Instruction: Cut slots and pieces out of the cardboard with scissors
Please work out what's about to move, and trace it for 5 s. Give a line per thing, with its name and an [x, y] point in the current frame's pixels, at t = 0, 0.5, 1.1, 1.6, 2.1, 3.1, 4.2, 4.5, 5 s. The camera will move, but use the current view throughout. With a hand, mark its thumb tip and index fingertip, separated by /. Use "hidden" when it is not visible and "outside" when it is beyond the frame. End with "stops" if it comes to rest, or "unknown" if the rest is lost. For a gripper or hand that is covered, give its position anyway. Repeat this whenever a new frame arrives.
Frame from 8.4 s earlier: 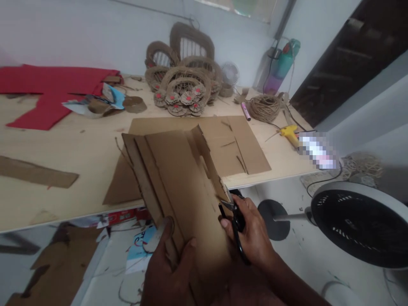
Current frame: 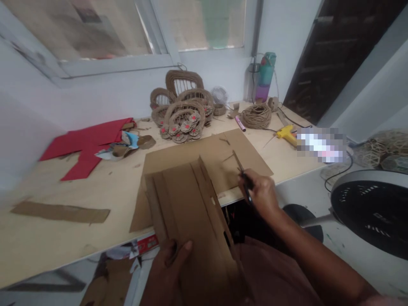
black scissors: [245, 184] [246, 210] [248, 206] [238, 213] [240, 217] [226, 219] [226, 227] [225, 225] [222, 221]
folded slotted cardboard piece: [190, 229] [197, 222] [201, 226] [189, 236] [189, 238] [191, 251] [188, 261] [186, 261] [182, 261]
short cardboard strip: [238, 162] [249, 188] stops
left hand: [190, 239]/[185, 242] [197, 239]/[193, 242] [184, 229]/[182, 223] [195, 170]/[198, 171] [199, 172]/[191, 179] [200, 182]/[192, 189] [202, 184]/[192, 194] [201, 184]/[190, 194] [200, 185]/[186, 195]
right hand: [239, 180]/[237, 182] [231, 212]/[232, 205] [233, 204]/[245, 219] [220, 213]/[229, 223] [227, 217]/[222, 206] [214, 219]/[215, 198] [211, 219]/[215, 225] [210, 220]/[212, 214] [207, 215]/[211, 219]

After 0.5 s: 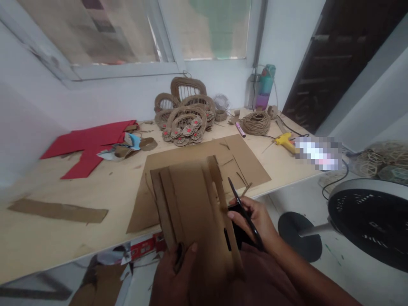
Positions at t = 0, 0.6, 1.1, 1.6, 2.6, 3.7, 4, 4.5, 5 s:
black scissors: [244, 214] [246, 210] [236, 216] [237, 221] [224, 222] [224, 230] [222, 228] [220, 224] [220, 223]
folded slotted cardboard piece: [194, 225] [198, 229] [187, 237] [187, 239] [188, 252] [185, 261] [183, 261] [180, 260] [181, 258]
left hand: [194, 242]/[190, 245] [182, 231]/[180, 226] [196, 172]/[199, 173] [199, 175]/[192, 182] [200, 184]/[192, 191] [202, 186]/[192, 195] [201, 186]/[190, 196] stops
right hand: [229, 216]/[230, 209] [232, 207]/[243, 223] [218, 216]/[226, 227] [225, 221]/[220, 209] [212, 222]/[214, 201] [209, 221]/[212, 228] [208, 223]/[210, 217] [205, 217]/[209, 222] [207, 214]/[215, 226]

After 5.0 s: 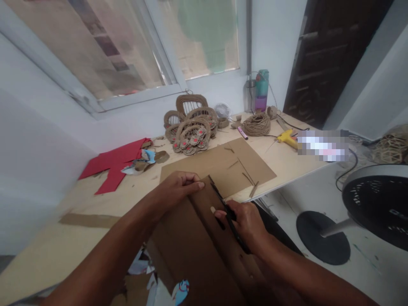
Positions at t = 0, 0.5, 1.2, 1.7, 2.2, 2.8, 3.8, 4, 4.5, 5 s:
black scissors: [230, 218] [230, 215] [226, 208] [226, 209] [243, 208] [276, 193] [243, 252] [240, 254] [243, 262] [247, 267]
folded slotted cardboard piece: [198, 247] [198, 247] [198, 246] [199, 247] [190, 245] [174, 193] [212, 192] stops
thin cardboard sliver: hidden hidden hidden hidden [235, 183] [257, 185] [245, 191] stops
left hand: [209, 185]/[198, 194] [210, 185]/[200, 195] [208, 185]/[201, 195] [210, 187]/[201, 197] [192, 182]/[183, 186] [112, 195]/[102, 202] [234, 253]/[232, 242] [238, 250]/[236, 242] [238, 255]/[233, 252] [219, 258]/[217, 254]
right hand: [217, 210]/[226, 221] [216, 216]/[223, 214] [210, 202]/[219, 212] [213, 203]/[222, 217] [225, 203]/[227, 195] [259, 187]/[256, 180] [243, 264]/[231, 236] [243, 265]/[225, 240] [234, 274]/[222, 243] [244, 276]/[241, 265]

